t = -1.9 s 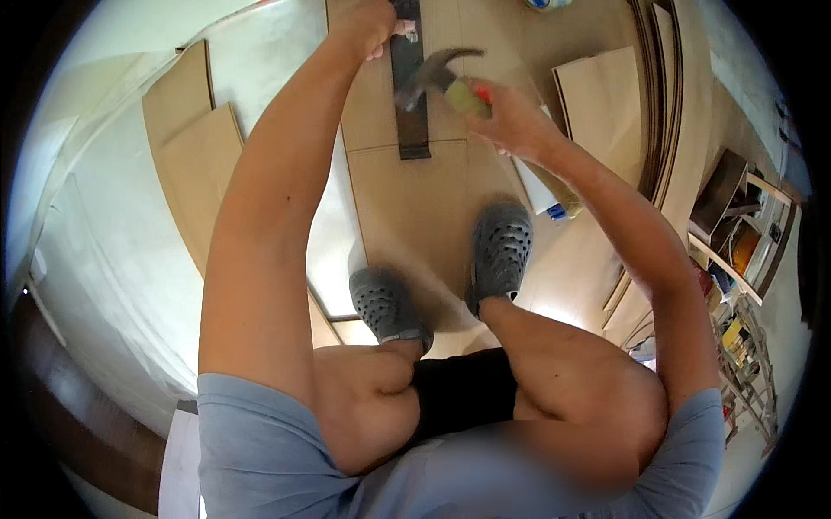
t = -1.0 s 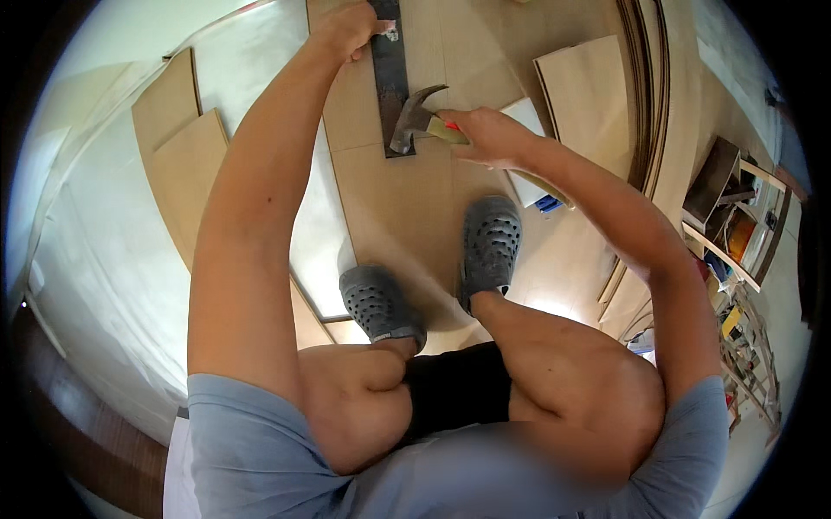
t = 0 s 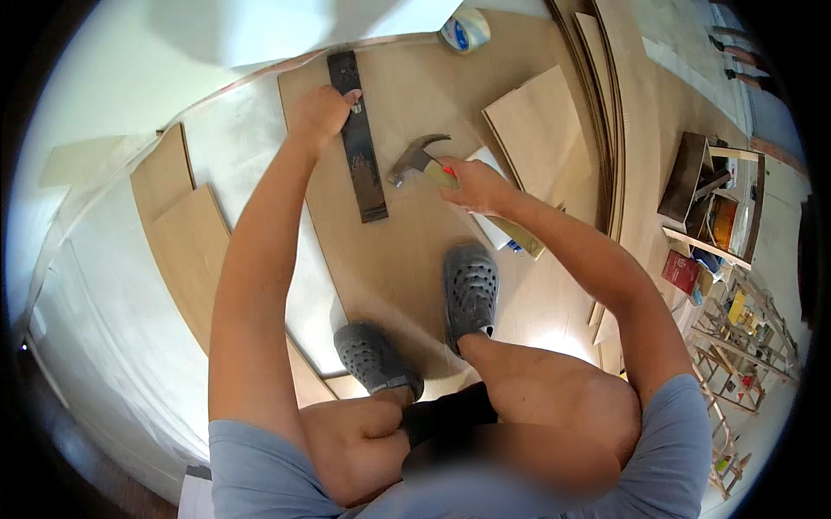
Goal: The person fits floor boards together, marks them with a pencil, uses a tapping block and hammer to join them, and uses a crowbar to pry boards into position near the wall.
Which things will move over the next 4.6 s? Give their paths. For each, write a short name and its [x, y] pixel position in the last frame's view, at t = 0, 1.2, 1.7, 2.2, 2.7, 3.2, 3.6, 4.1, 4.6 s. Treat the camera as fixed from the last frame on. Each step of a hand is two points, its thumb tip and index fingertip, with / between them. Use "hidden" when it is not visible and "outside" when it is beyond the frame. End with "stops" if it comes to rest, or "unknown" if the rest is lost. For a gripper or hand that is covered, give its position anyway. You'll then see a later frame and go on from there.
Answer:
black metal pull bar: [358, 140] [371, 154] stops
red pencil: [448, 170] [409, 181] [306, 229] [295, 295] [318, 233] [314, 216] [316, 208] [315, 192] [316, 192]
shorter light wood floor board: [197, 266] [197, 266] [224, 355] [219, 338] [247, 270] [256, 246] [263, 235] [269, 253] [287, 266]
left hand: [360, 93]/[329, 110] [226, 280]/[221, 278] [253, 334]/[214, 332] [254, 324]/[217, 323] [230, 273]/[235, 295] [235, 251]/[243, 273] [237, 241]/[245, 264] [234, 234]/[240, 254] [231, 237]/[232, 249]
right hand: [444, 196]/[442, 176] [409, 183]/[412, 170] [310, 230]/[318, 220] [273, 305]/[281, 302] [303, 252]/[318, 249] [307, 226]/[332, 220] [312, 219]/[335, 214] [307, 210]/[338, 207] [308, 211]/[340, 211]

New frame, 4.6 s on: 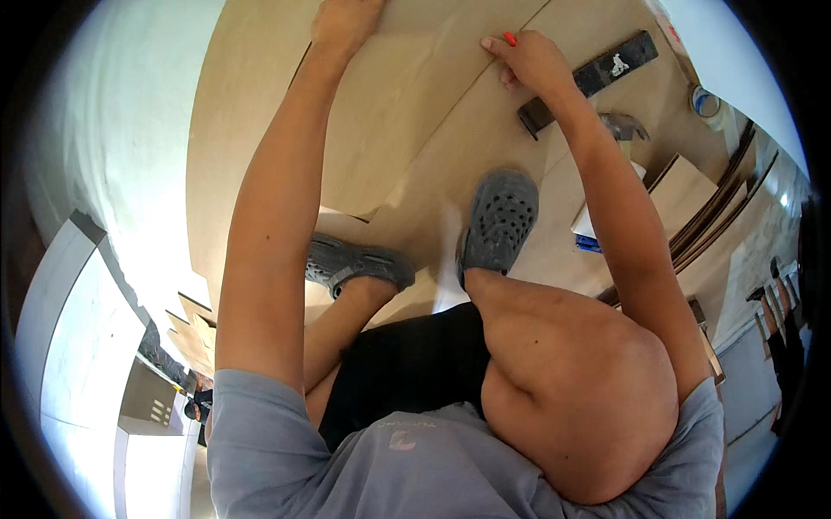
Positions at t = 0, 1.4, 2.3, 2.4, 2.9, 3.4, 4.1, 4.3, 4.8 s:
claw hammer with yellow-green handle: [625, 151] [625, 151] [625, 151] [620, 166] [537, 118] [472, 104] [534, 89] [548, 84] outside
red pencil: [512, 40] [528, 80] [609, 191] [613, 197] [578, 141] [541, 108] [560, 108] [576, 104] outside
shorter light wood floor board: [413, 58] [435, 42] [406, 43] [394, 53] stops
white tapping block: [604, 208] [604, 208] [604, 208] [619, 193] [544, 107] [475, 141] outside outside outside
left hand: outside [390, 1]/[359, 13] [426, 76]/[421, 58] [462, 99]/[460, 80] [507, 132]/[520, 106] [466, 120]/[463, 90] [309, 20]/[283, 13] [321, 20]/[295, 11] [334, 20]/[291, 11]
right hand: [486, 43]/[507, 72] [523, 80]/[533, 88] [592, 182]/[610, 190] [595, 184]/[613, 190] [543, 152]/[565, 137] [509, 134]/[531, 113] [531, 105]/[544, 95] [543, 100]/[556, 93] outside

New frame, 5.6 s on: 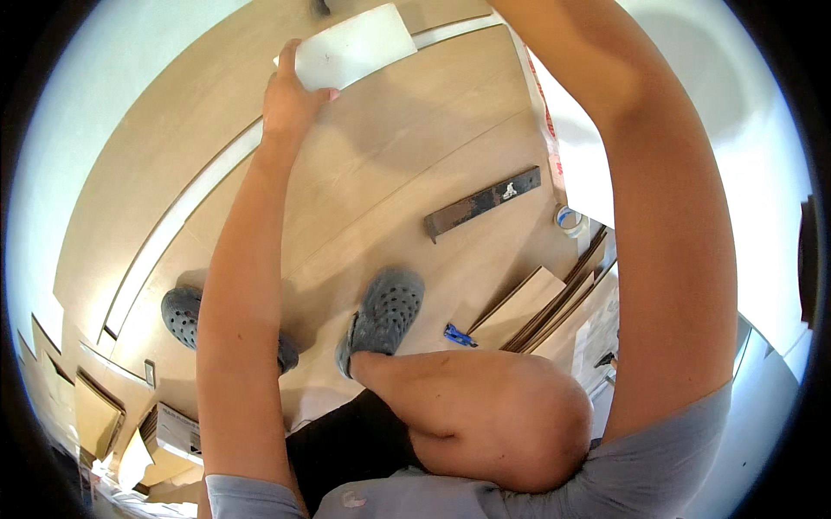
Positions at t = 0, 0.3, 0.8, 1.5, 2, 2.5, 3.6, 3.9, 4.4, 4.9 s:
claw hammer with yellow-green handle: [321, 6] [341, 12] hidden hidden outside outside outside hidden hidden hidden
white tapping block: [351, 48] [348, 50] [352, 46] [347, 52] [343, 54] [351, 50] [316, 70] [246, 120] stops
left hand: [336, 93]/[302, 42] [332, 91]/[300, 45] [338, 91]/[301, 42] [345, 93]/[308, 43] [336, 100]/[302, 52] [344, 100]/[309, 52] [320, 108]/[283, 59] [242, 158]/[206, 110] stops
right hand: outside outside outside outside outside outside outside outside outside [267, 0]/[253, 1]

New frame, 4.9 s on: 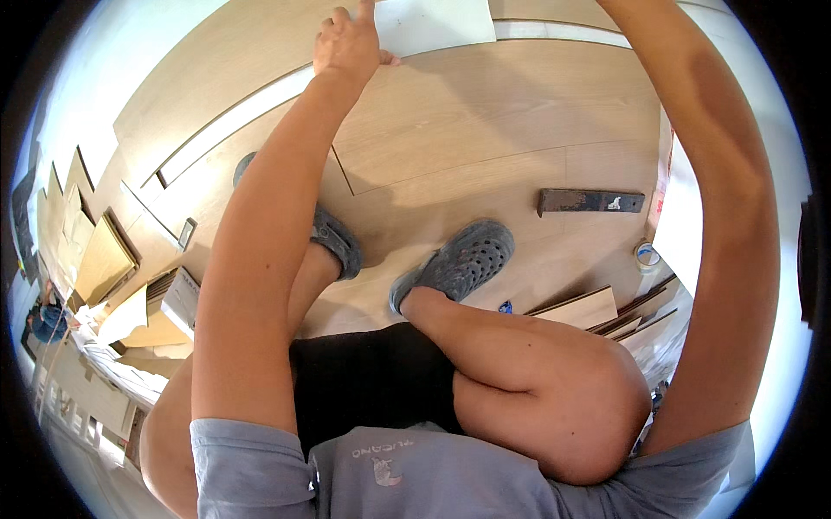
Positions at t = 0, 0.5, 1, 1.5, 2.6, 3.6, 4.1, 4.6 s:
claw hammer with yellow-green handle: hidden hidden [660, 179] [622, 297] [598, 277] [625, 192] [648, 189] [614, 182]
black metal pull bar: [592, 201] [592, 201] [592, 201] [592, 201] [592, 190] [604, 102] [606, 108] [611, 111]
red pencil: hidden hidden hidden hidden hidden [584, 182] [609, 175] [579, 173]
white tapping block: [431, 23] [425, 23] [428, 23] outside stops
left hand: [392, 58]/[368, 2] [392, 59]/[367, 2] [372, 67]/[364, 6] [381, 14]/outside [594, 194]/[623, 177] [626, 99]/[623, 73] [622, 102]/[613, 76] [622, 101]/[614, 80]
right hand: outside outside [525, 168]/[536, 149] [523, 252]/[533, 252] [523, 245]/[530, 251] [579, 188]/[584, 166] [599, 170]/[622, 155] [579, 177]/[591, 148]

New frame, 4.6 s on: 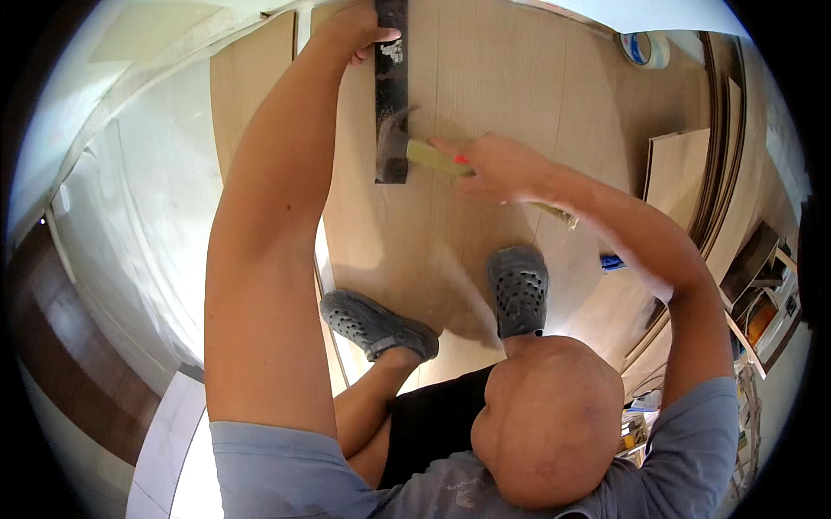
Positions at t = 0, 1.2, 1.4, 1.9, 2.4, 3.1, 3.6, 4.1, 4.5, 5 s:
claw hammer with yellow-green handle: [454, 165] [494, 171] [509, 186] [524, 184] stops
black metal pull bar: [391, 88] [394, 97] [380, 106] stops
red pencil: [464, 160] [517, 173] [532, 184] [546, 175] [592, 190] [362, 201] [283, 205] [402, 229] [436, 208] [440, 210]
long notched light wood floor board: [247, 84] [247, 84] [247, 84] [247, 84] [247, 84] [305, 258] [284, 261] [289, 266] [293, 267] [297, 260]
white tapping block: [265, 244] [265, 244] [265, 244] [265, 244] [265, 244] [265, 244] [278, 237] [392, 235] [436, 207] [441, 206]
left hand: [398, 27]/[367, 41] [378, 67]/[354, 52] [335, 146]/[312, 145] [234, 353]/[230, 355] [318, 326]/[297, 322] [312, 312]/[282, 309] [296, 314]/[288, 317] [284, 313]/[293, 325] [284, 314]/[294, 323] [290, 311]/[299, 318]
right hand: [466, 166]/[440, 125] [494, 190]/[490, 147] [511, 190]/[517, 159] [530, 180]/[549, 161] [577, 194]/[595, 190] [347, 237]/[324, 225] [299, 245]/[280, 260] [412, 254]/[367, 208] [449, 232]/[412, 179] [451, 231]/[418, 178]

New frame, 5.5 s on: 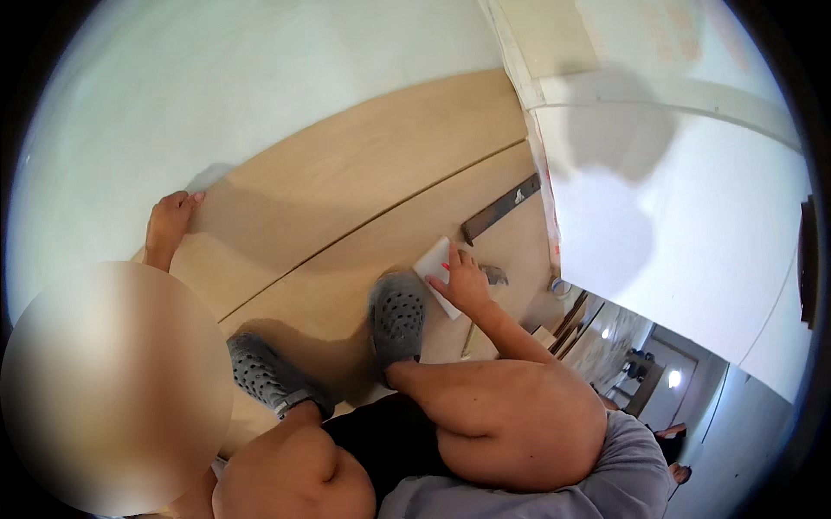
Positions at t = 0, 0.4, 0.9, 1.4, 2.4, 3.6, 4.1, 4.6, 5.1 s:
red pencil: [447, 267] [512, 147] [503, 103] [508, 105] [463, 179] [431, 181] [452, 208] [609, 341] [690, 377]
long notched light wood floor board: [312, 188] [318, 187] [330, 184] [333, 183] [256, 231] [308, 191] [297, 182] hidden hidden
left hand: [197, 192]/[188, 212] [197, 195]/[190, 211] [182, 214]/[175, 231] [184, 215]/[172, 234] [212, 187]/[205, 199] [195, 193]/[185, 209] [175, 199]/[165, 218] unknown
right hand: [436, 277]/[455, 244] [504, 148]/[510, 142] [502, 105]/[511, 97] [505, 106]/[511, 101] [458, 177]/[463, 151] [428, 182]/[442, 155] [447, 215]/[450, 199] [599, 311]/[569, 310] [716, 354]/[664, 375]

